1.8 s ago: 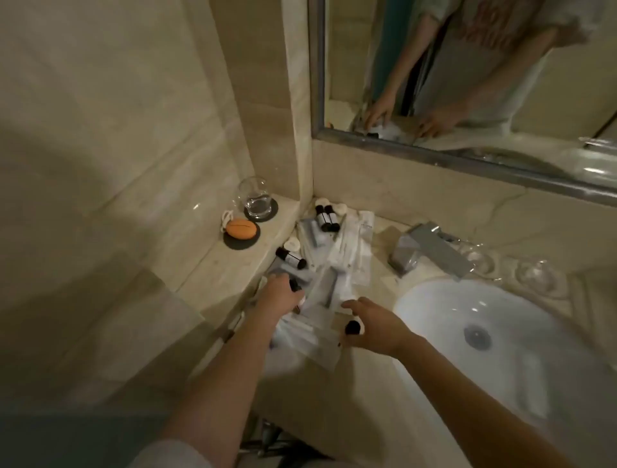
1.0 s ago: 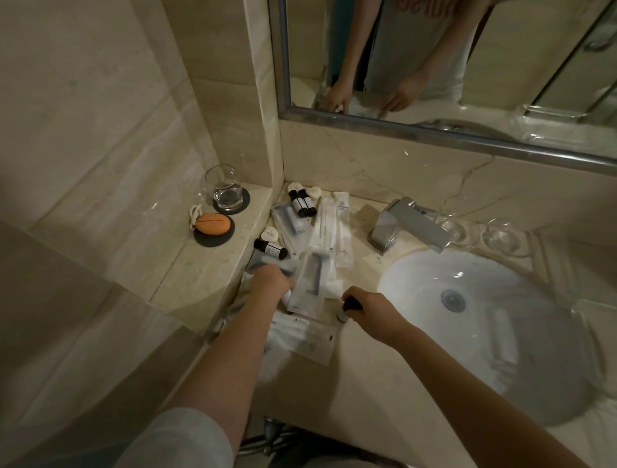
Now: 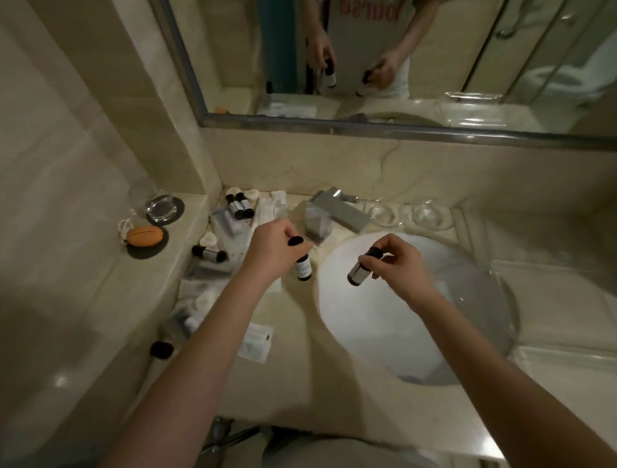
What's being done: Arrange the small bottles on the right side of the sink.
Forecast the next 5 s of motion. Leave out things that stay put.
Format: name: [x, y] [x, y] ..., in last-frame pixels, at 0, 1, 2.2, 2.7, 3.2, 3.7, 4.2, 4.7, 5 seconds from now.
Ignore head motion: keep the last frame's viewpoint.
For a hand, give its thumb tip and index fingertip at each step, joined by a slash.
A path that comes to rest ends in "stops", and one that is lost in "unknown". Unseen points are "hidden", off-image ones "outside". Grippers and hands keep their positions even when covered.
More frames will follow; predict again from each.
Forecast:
small black-capped bottle with white label: [302, 262] [508, 210] [533, 204] [557, 197] stops
small black-capped bottle with white label: [363, 267] [544, 212] [568, 206] [584, 198] stops
left hand: [308, 241]/[296, 239] [521, 202]/[510, 196] [545, 196]/[537, 194] [569, 185]/[561, 190] [575, 186]/[567, 185] [556, 202]/[546, 184] [478, 237]/[462, 221] [346, 274]/[332, 264] [253, 278]/[243, 276]
right hand: [360, 259]/[373, 257] [538, 207]/[544, 202] [577, 204]/[573, 192] [593, 196]/[586, 183] [591, 196]/[588, 181] [591, 211]/[599, 196] [516, 241]/[517, 226] [372, 277]/[368, 260] [293, 272]/[289, 262]

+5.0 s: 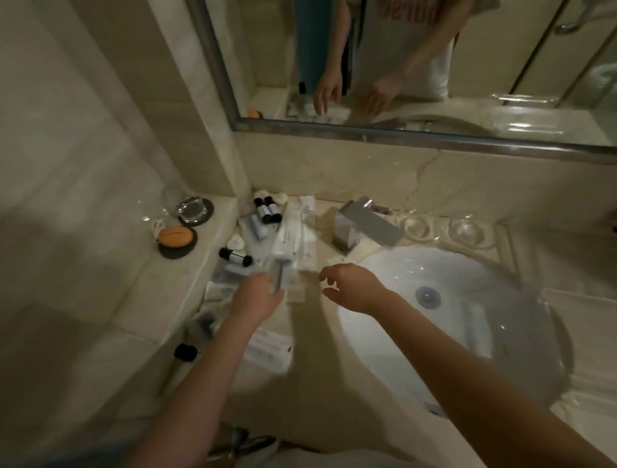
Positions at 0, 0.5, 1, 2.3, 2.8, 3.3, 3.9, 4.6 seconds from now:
small black-capped bottle with white label: [236, 257] [236, 257] [238, 249] [323, 256] [467, 264] [557, 242] [583, 239] [604, 212]
small black-capped bottle with white label: [263, 210] [263, 210] [262, 206] [375, 246] [521, 278] [603, 246] [609, 245] outside
left hand: [282, 289]/[272, 285] [241, 246]/[229, 253] [246, 240]/[234, 249] [323, 247]/[323, 249] [470, 265]/[461, 259] [552, 247]/[545, 241] [575, 246]/[559, 217] [593, 208]/[582, 207]
right hand: [324, 287]/[320, 275] [281, 230]/[281, 222] [257, 211]/[269, 202] [369, 251]/[369, 247] [504, 287]/[515, 275] [586, 248]/[598, 240] outside outside

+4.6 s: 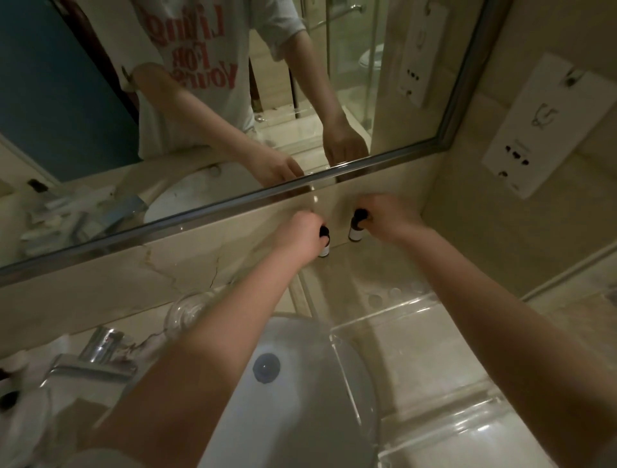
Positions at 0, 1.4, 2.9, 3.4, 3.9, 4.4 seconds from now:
small black-capped bottle with white label: [324, 242] [339, 231] stops
left hand: [324, 233]/[320, 232] [340, 224]/[332, 223] outside outside outside outside
right hand: [361, 217]/[357, 214] [367, 216]/[363, 200] outside outside outside outside

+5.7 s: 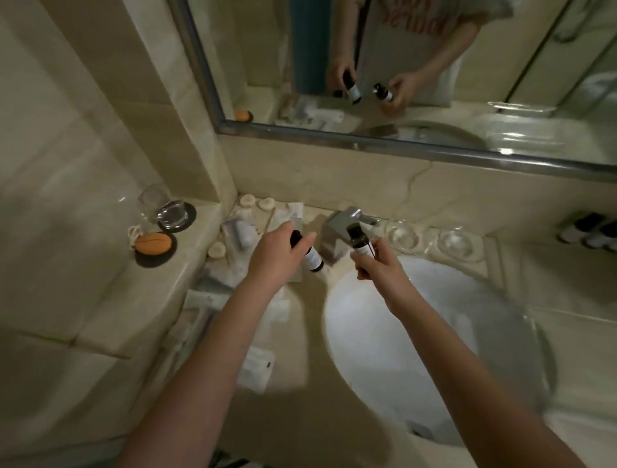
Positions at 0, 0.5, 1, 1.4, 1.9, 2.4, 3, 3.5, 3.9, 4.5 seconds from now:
small black-capped bottle with white label: [308, 253] [469, 248] [533, 238] [550, 241] [554, 242] [552, 244] [548, 243] [528, 215] [535, 221] [533, 221]
small black-capped bottle with white label: [362, 243] [518, 256] [571, 251] [575, 254] [578, 251] [579, 252] [578, 251] [550, 224] stops
left hand: [312, 232]/[296, 244] [474, 231]/[448, 237] [541, 228]/[519, 228] [564, 237]/[539, 233] [552, 244]/[565, 221] [561, 239]/[544, 231] [552, 240]/[552, 235] [534, 208]/[522, 208] [544, 213]/[531, 211] [543, 211]/[533, 210]
right hand: [352, 256]/[359, 254] [508, 264]/[511, 262] [564, 255]/[568, 245] [581, 257]/[590, 234] [586, 244]/[596, 243] [592, 245]/[585, 238] [595, 245]/[582, 237] [566, 215]/[557, 212] [566, 215]/[556, 212] [562, 213]/[552, 215]

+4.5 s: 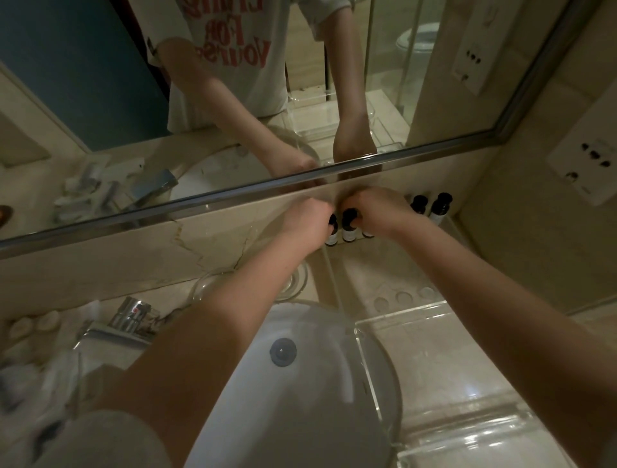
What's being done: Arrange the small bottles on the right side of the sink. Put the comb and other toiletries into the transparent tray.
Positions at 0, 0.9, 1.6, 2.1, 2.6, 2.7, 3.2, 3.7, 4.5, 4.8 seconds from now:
razor kit in frosted packet: [45, 454] [45, 454] [45, 454] [45, 454] [40, 453] [52, 442] outside outside outside outside
razor kit in frosted packet: [17, 388] [17, 388] [17, 388] [17, 388] [17, 388] [17, 388] [17, 388] [13, 391] outside [24, 420]
left hand: [330, 221]/[326, 221] [315, 232]/[304, 214] [159, 380]/[149, 358] outside outside outside outside outside outside outside
right hand: [349, 217]/[344, 220] [358, 225]/[352, 208] [222, 377]/[223, 335] outside/[71, 447] outside/[37, 441] outside/[59, 428] outside outside/[4, 385] outside outside

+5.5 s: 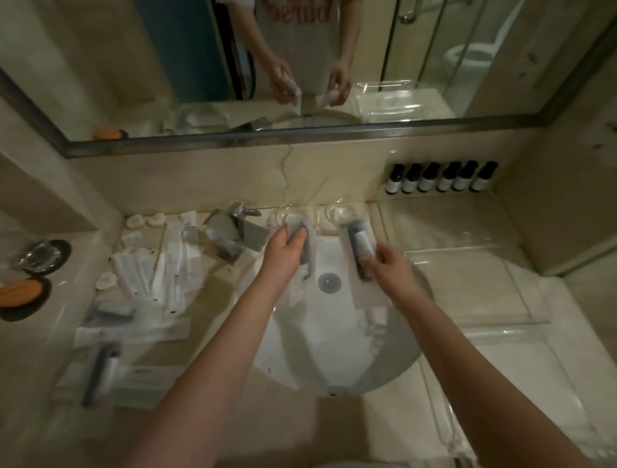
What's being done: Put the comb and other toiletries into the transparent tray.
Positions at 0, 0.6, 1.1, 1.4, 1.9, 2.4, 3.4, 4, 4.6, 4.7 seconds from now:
razor kit in frosted packet: [302, 257] [367, 221] [369, 218] [384, 213] [446, 210] [438, 212] [435, 219] [435, 219] hidden hidden
razor kit in frosted packet: [363, 258] [415, 219] [409, 208] [420, 211] [417, 215] [410, 216] [407, 220] [407, 220] hidden hidden
left hand: [304, 227]/[305, 223] [369, 200]/[371, 202] [360, 195]/[364, 193] [370, 189]/[377, 185] [413, 222]/[408, 203] [412, 247]/[416, 222] [351, 251]/[345, 222] [177, 338]/[160, 320] [103, 387]/[91, 387] [96, 388]/[93, 388]
right hand: [363, 256]/[361, 257] [419, 212]/[420, 214] [411, 207]/[414, 203] [387, 230]/[382, 232] [446, 224]/[449, 229] [434, 233]/[433, 219] [385, 261]/[392, 236] [230, 328]/[225, 304] [136, 335]/[138, 308] [127, 327]/[129, 302]

